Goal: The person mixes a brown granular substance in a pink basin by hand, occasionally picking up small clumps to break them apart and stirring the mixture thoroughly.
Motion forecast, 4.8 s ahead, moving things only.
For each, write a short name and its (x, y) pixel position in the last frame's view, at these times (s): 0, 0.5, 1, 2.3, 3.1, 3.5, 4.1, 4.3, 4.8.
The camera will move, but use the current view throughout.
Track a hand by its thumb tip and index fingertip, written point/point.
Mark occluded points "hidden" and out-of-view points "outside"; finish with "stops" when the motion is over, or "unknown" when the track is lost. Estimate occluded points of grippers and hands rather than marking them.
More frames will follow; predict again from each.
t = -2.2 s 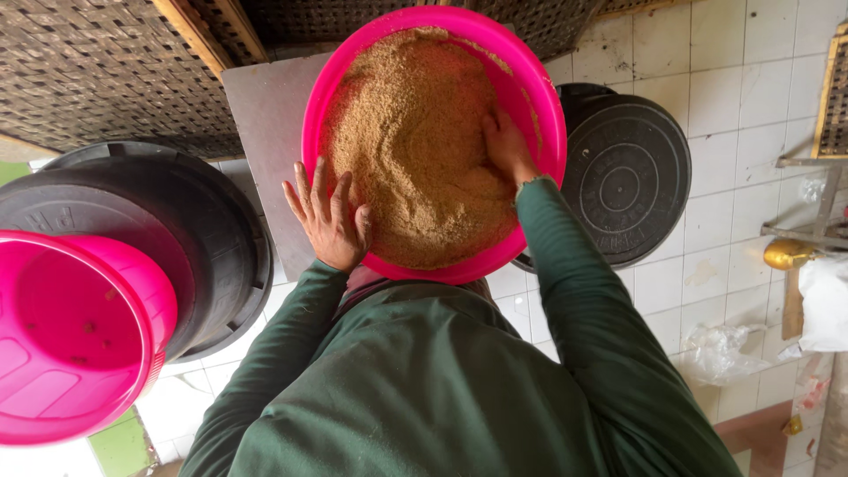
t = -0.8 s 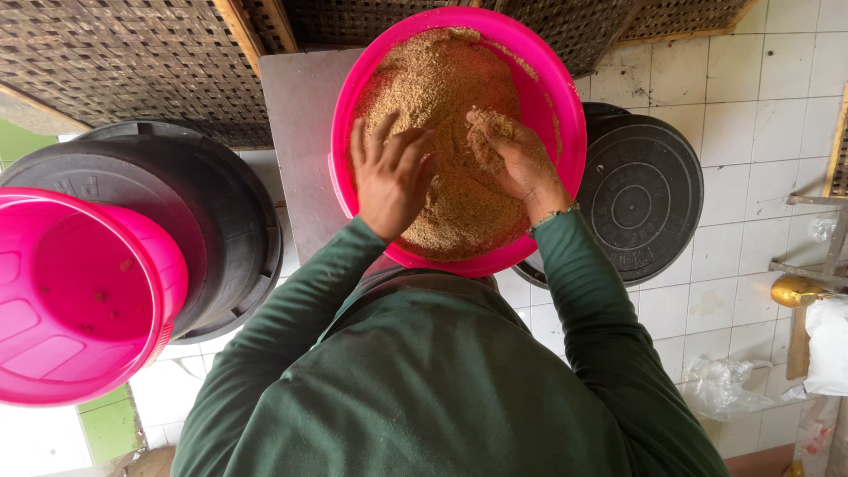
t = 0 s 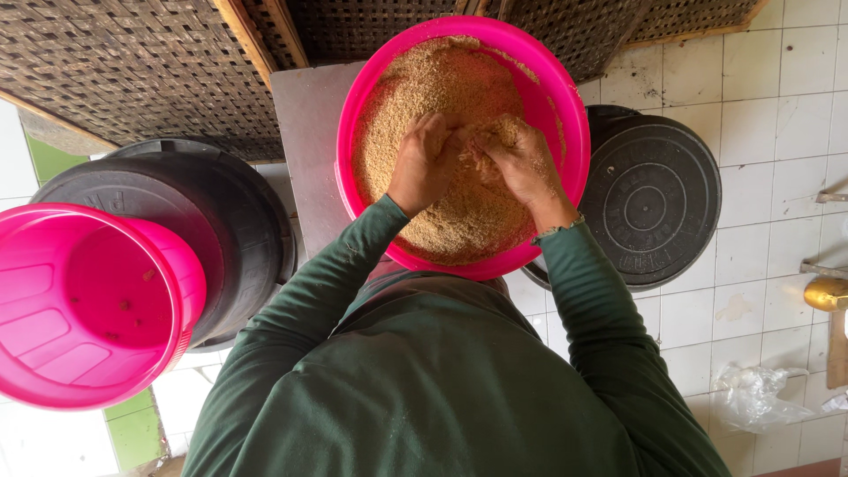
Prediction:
left hand: (461, 132)/(463, 121) (438, 129)/(431, 122) (415, 134)/(412, 125) (399, 149)/(395, 136) (408, 148)/(406, 132) (408, 150)/(404, 136) (406, 151)/(404, 138) (407, 151)/(403, 137) (427, 148)/(425, 136)
right hand: (481, 134)/(478, 132) (527, 140)/(522, 133) (495, 143)/(500, 127) (490, 133)/(486, 111) (521, 137)/(519, 123) (491, 151)/(492, 132) (514, 131)/(517, 133) (509, 127)/(513, 127) (503, 134)/(497, 129)

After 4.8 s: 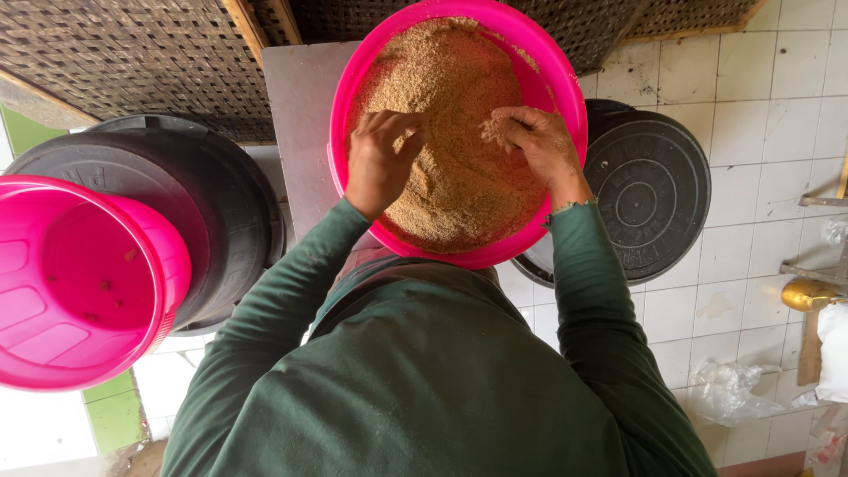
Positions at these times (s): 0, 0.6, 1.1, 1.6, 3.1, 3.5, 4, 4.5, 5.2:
left hand: (425, 132)/(423, 119) (454, 124)/(454, 113) (481, 130)/(484, 111) (463, 101)/(460, 96) (425, 107)/(426, 99) (430, 103)/(435, 105) (413, 114)/(419, 114) (117, 261)/(108, 254) (292, 248)/(298, 249)
right hand: (501, 121)/(495, 117) (498, 126)/(492, 125) (497, 120)/(489, 111) (485, 106)/(480, 89) (486, 107)/(482, 102) (457, 114)/(456, 105) (485, 122)/(484, 116) (553, 120)/(555, 119) (493, 94)/(491, 79)

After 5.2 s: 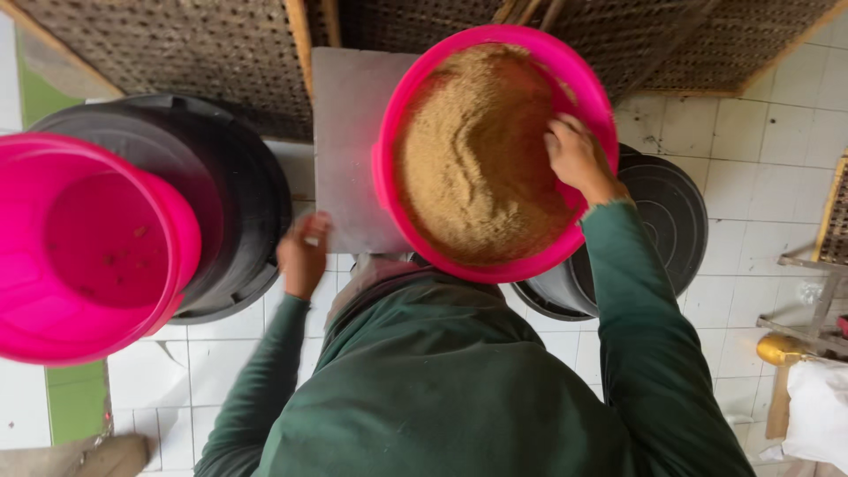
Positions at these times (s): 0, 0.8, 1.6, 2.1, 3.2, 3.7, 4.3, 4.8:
left hand: (318, 222)/(321, 225) (376, 178)/(367, 171) (416, 96)/(403, 87) (527, 175)/(536, 152) (509, 187)/(510, 181) (480, 200)/(484, 189) (478, 201)/(484, 188) (477, 197)/(481, 183)
right hand: (550, 137)/(551, 123) (535, 161)/(538, 158) (532, 186)/(529, 170) (545, 168)/(545, 151) (538, 164)/(547, 162) (512, 173)/(516, 174) stops

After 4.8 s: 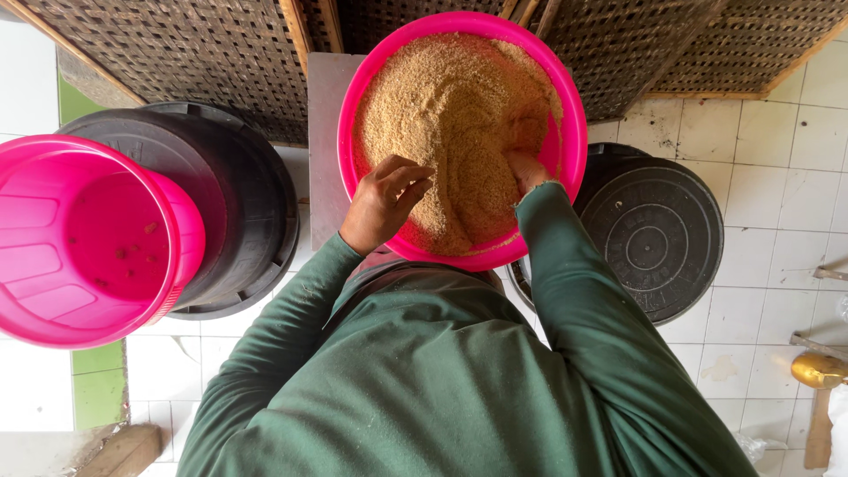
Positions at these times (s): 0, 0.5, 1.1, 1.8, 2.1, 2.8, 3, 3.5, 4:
left hand: (427, 186)/(429, 172) (431, 176)/(431, 161) (463, 133)/(465, 121) (472, 134)/(474, 120) (481, 133)/(485, 130) (486, 136)/(487, 126) (485, 132)/(486, 116) (484, 132)/(482, 131) (488, 144)/(487, 138)
right hand: (492, 159)/(493, 159) (509, 145)/(500, 134) (493, 137)/(483, 123) (497, 159)/(499, 145) (492, 142)/(488, 132) (515, 152)/(523, 118) (513, 156)/(522, 117) (500, 153)/(499, 137) (478, 173)/(483, 158)

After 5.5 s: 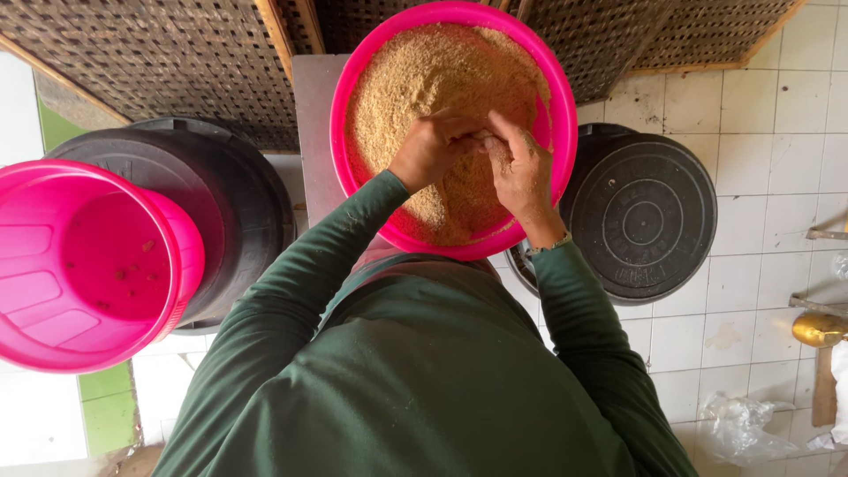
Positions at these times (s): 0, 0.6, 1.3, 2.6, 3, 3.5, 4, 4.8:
left hand: (481, 145)/(485, 126) (136, 207)/(134, 196) (230, 198)/(204, 185) (353, 141)/(333, 132) (399, 132)/(380, 111) (469, 135)/(471, 124) (458, 133)/(460, 117) (459, 141)/(463, 123)
right hand: (487, 140)/(491, 122) (512, 152)/(509, 145) (492, 124)/(499, 119) (507, 142)/(494, 134) (490, 111)/(473, 107) (493, 124)/(475, 115) (489, 134)/(477, 122) (469, 131)/(463, 129)

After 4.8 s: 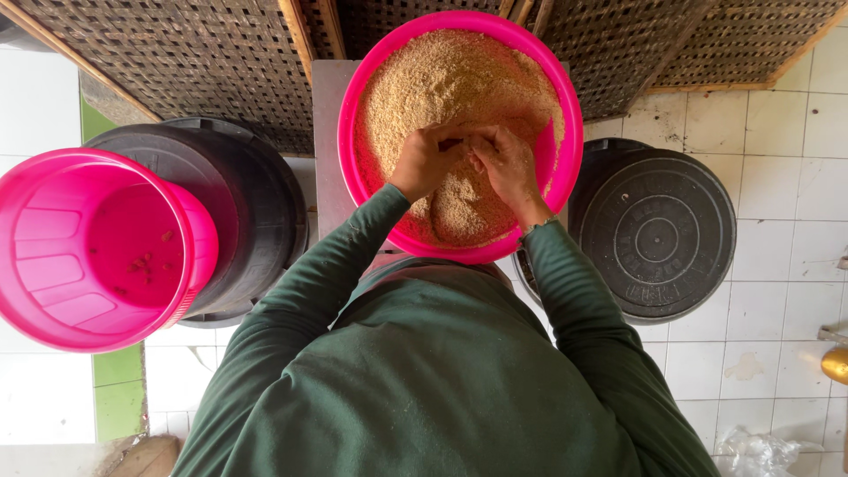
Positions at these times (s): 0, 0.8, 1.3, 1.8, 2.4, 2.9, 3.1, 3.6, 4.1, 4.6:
left hand: (462, 149)/(466, 131) (458, 141)/(455, 116) (460, 142)/(463, 119) (461, 133)/(466, 126) (98, 231)/(91, 221) (101, 266)/(99, 267) (98, 259)/(90, 264) (217, 185)/(194, 173) (352, 177)/(319, 166) (348, 165)/(334, 170)
right hand: (472, 139)/(467, 138) (486, 124)/(487, 119) (482, 137)/(482, 122) (490, 138)/(489, 129) (502, 129)/(507, 111) (501, 134)/(508, 137) (498, 142)/(503, 143) (494, 162)/(487, 171) (489, 160)/(489, 163) (495, 130)/(505, 132)

